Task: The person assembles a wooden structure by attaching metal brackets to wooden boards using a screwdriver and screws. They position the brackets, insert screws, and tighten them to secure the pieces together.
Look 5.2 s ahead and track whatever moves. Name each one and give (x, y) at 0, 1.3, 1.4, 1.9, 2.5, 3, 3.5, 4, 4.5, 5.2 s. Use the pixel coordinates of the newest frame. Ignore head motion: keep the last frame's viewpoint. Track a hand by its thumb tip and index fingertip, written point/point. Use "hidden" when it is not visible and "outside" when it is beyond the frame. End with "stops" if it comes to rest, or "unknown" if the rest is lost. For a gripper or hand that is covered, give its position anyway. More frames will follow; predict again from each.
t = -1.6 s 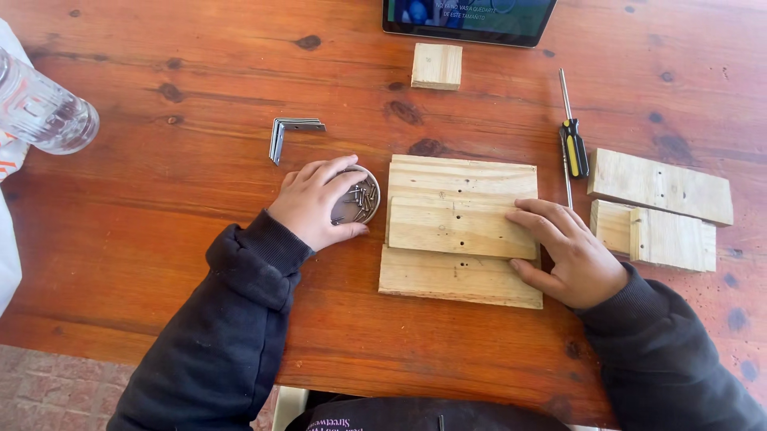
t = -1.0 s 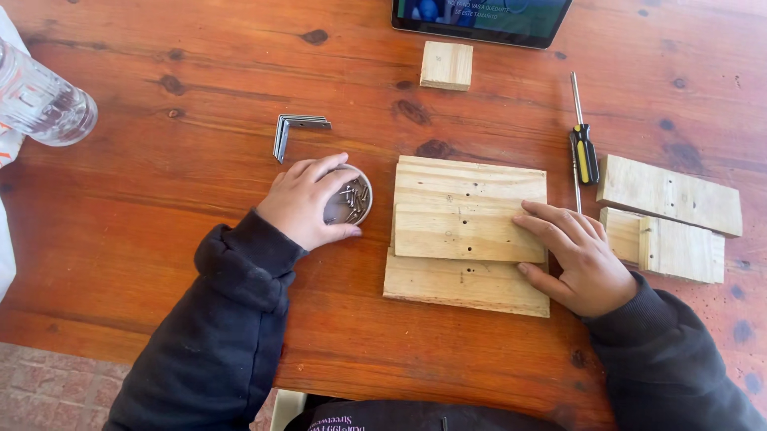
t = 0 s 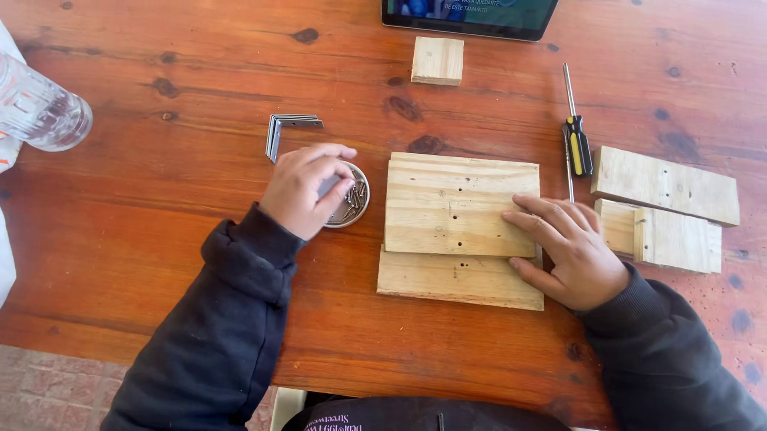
narrow wooden board: (460, 226) (464, 233) (464, 233) (464, 233) (464, 233) (464, 233) (466, 227) (474, 226) (476, 226) (469, 228)
single metal L-bracket: hidden hidden hidden (265, 119) (428, 214) (449, 218) (444, 206) (451, 226) (448, 241) (457, 243)
small metal screw: (350, 180) (459, 264) (460, 265) hidden hidden hidden hidden hidden hidden hidden
left hand: (351, 181)/(350, 182) (284, 144)/(264, 148) (278, 142)/(262, 146) (254, 123)/(246, 134) (412, 211)/(393, 226) (431, 216)/(404, 248) (439, 234)/(439, 222) (445, 261)/(455, 240) (438, 255)/(455, 206) (457, 262)/(457, 252)
right hand: (513, 260)/(507, 217) (457, 267)/(458, 267) (461, 268)/(462, 267) (473, 263)/(469, 263) (484, 262)/(470, 268) (488, 224)/(471, 218) (509, 210)/(495, 204) (506, 200)/(491, 200) (512, 217)/(485, 216) (484, 226)/(465, 226)

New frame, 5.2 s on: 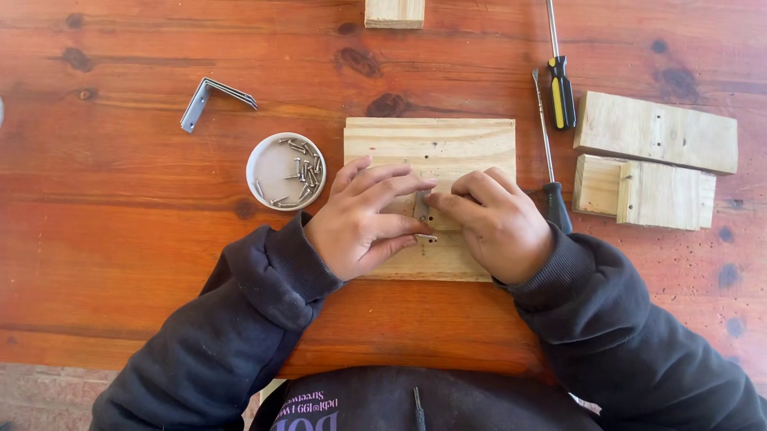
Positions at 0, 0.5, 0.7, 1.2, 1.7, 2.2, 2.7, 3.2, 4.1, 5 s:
narrow wooden board: (429, 205) (430, 201) (430, 198) (423, 201) (431, 200) (411, 178) (436, 238) (441, 235) (443, 235) (441, 227)
single metal L-bracket: (422, 218) (420, 206) (417, 195) (404, 176) (426, 158) (408, 147) (466, 228) (456, 210) (447, 213) (442, 211)
left hand: (423, 240)/(424, 228) (421, 235)/(420, 201) (410, 214)/(412, 180) (398, 194)/(398, 143) (467, 285)/(446, 212) (405, 239)/(388, 157) (390, 264)/(425, 217) (396, 254)/(443, 223) (400, 256)/(434, 234) (395, 254)/(433, 231)
right hand: (449, 199)/(430, 199) (477, 187)/(448, 177) (483, 189)/(454, 165) (460, 240)/(435, 207) (472, 214)/(454, 173) (449, 222)/(448, 207) (456, 206)/(456, 195) (462, 198)/(467, 189) (450, 192)/(445, 183) (492, 182)/(481, 180)

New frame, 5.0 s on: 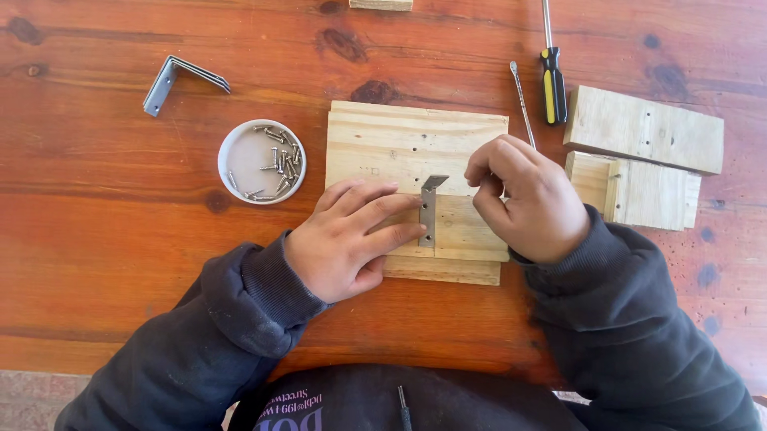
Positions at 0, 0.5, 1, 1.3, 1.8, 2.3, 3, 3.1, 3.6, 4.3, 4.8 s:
green and black screwdriver: (532, 144) (532, 144) (532, 144) (532, 144) (532, 144) (544, 183) (623, 187) (702, 252) (589, 274) (538, 193) (494, 170)
small metal screw: (475, 186) (428, 207) hidden hidden hidden (426, 200) (426, 200) (426, 200) (426, 205) (425, 199) (427, 198)
left hand: (379, 253)/(419, 230) (391, 257)/(420, 230) (394, 258)/(421, 228) (395, 260)/(419, 227) (394, 261)/(417, 226) (391, 262)/(421, 226) (391, 258)/(418, 218) (393, 251)/(413, 214) (409, 222)/(417, 199) (426, 208)/(416, 196) (426, 206)/(419, 195)
right hand: (482, 179)/(471, 177) (432, 209)/(427, 206) (425, 208)/(413, 210) (426, 210)/(415, 210) (422, 210)/(421, 210) (535, 216)/(553, 199) (664, 214)/(679, 181) outside (722, 259)/(686, 107) (622, 155)/(630, 22) (510, 142)/(541, 12)

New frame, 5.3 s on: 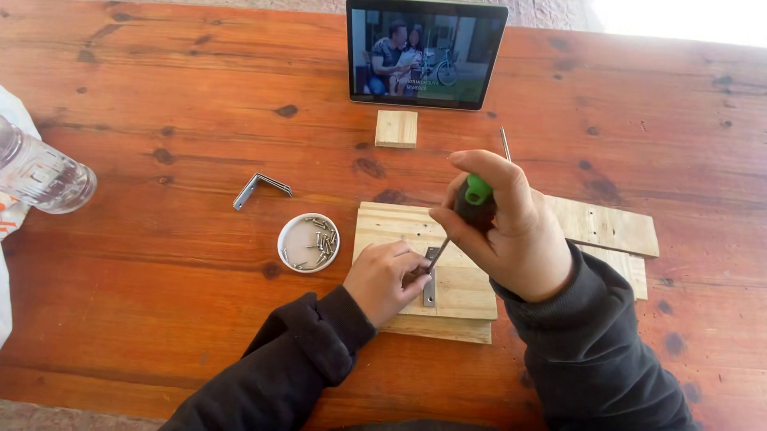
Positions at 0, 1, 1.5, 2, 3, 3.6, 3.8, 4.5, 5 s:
green and black screwdriver: (457, 225) (452, 229) (459, 228) (461, 223) (446, 234) (446, 240) (440, 243) (456, 231) (464, 237)
right hand: (447, 207)/(458, 160) (449, 210)/(462, 169) (450, 207)/(481, 167) (491, 189)/(467, 155) (463, 206)/(447, 157) (453, 215)/(466, 186) (471, 197)/(460, 187) (472, 213)/(487, 171) (450, 208)/(492, 186)

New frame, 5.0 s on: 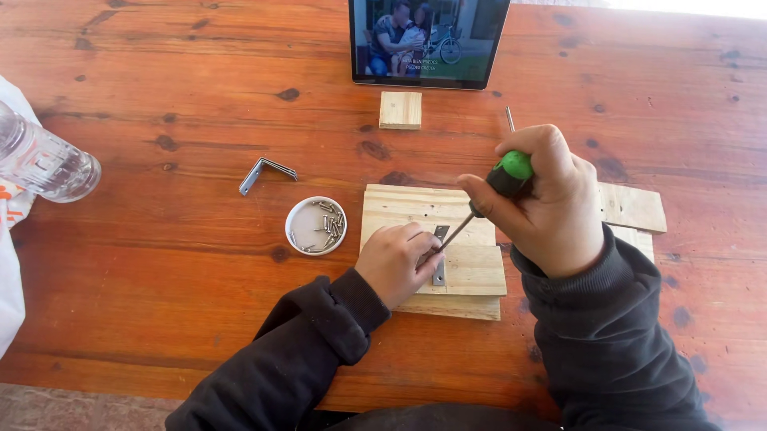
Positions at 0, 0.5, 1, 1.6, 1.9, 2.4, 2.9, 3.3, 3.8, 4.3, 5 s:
narrow wooden board: (439, 271) (439, 270) (437, 271) (310, 260) (309, 259) (308, 262) (314, 264) (339, 264) (359, 266) stops
single metal L-bracket: (439, 256) (440, 256) (440, 254) (336, 252) (332, 255) (332, 257) (337, 260) (362, 262) (382, 265) stops
green and black screwdriver: (478, 208) (473, 215) (502, 205) (439, 214) (447, 237) (446, 250) (452, 254) (473, 253) (481, 245) (485, 271) (462, 266)
small metal screw: (439, 250) (439, 250) (440, 254) (334, 249) (329, 254) (329, 257) (335, 259) (357, 262) (376, 264) stops
left hand: (440, 255)/(434, 248) (439, 257)/(432, 251) (395, 295)/(400, 231) (292, 203)/(321, 184) (291, 193)/(321, 190) (292, 192)/(321, 190) (304, 196)/(330, 192) (330, 198)/(346, 197) (358, 196)/(364, 201) stops
right hand: (462, 182)/(505, 157) (491, 200)/(469, 169) (537, 192)/(524, 157) (467, 218)/(472, 191) (470, 243)/(464, 223) (454, 253)/(448, 238) (467, 255)/(460, 245) (486, 262)/(472, 238) (499, 251)/(487, 228) (497, 280)/(506, 276) (494, 276)/(464, 262)

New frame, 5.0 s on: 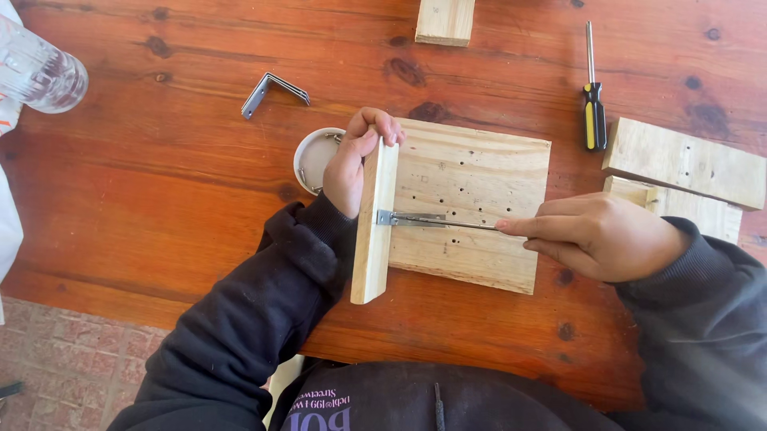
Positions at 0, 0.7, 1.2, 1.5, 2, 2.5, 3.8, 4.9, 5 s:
narrow wooden board: (375, 219) (374, 218) (373, 220) (373, 221) (363, 229) (362, 233) (352, 230) (360, 215) (380, 207)
single metal L-bracket: (401, 218) (402, 217) (400, 218) (399, 219) (392, 225) (388, 233) (379, 235) (391, 200) (407, 188)
green and black screwdriver: (497, 227) (521, 214) (498, 221) (510, 236) (504, 236) (507, 234) (506, 245) (531, 220) (538, 196)
small metal screw: (393, 217) (393, 216) (391, 217) (391, 219) (382, 226) (380, 233) (370, 232) (381, 205) (396, 195)
left hand: (377, 134)/(383, 139) (374, 132)/(379, 138) (374, 136)/(382, 139) (373, 137)/(381, 141) (335, 124)/(349, 159) (350, 139)/(357, 165) (343, 124)/(350, 157) (298, 117)/(318, 147) (311, 114)/(323, 138)
right hand: (534, 244)/(501, 224) (559, 215)/(514, 215) (531, 235)/(504, 218) (527, 246)/(496, 233) (534, 247)/(499, 225) (552, 225)/(489, 230) (538, 241)/(497, 241) (535, 235)/(513, 204) (551, 213)/(535, 189)

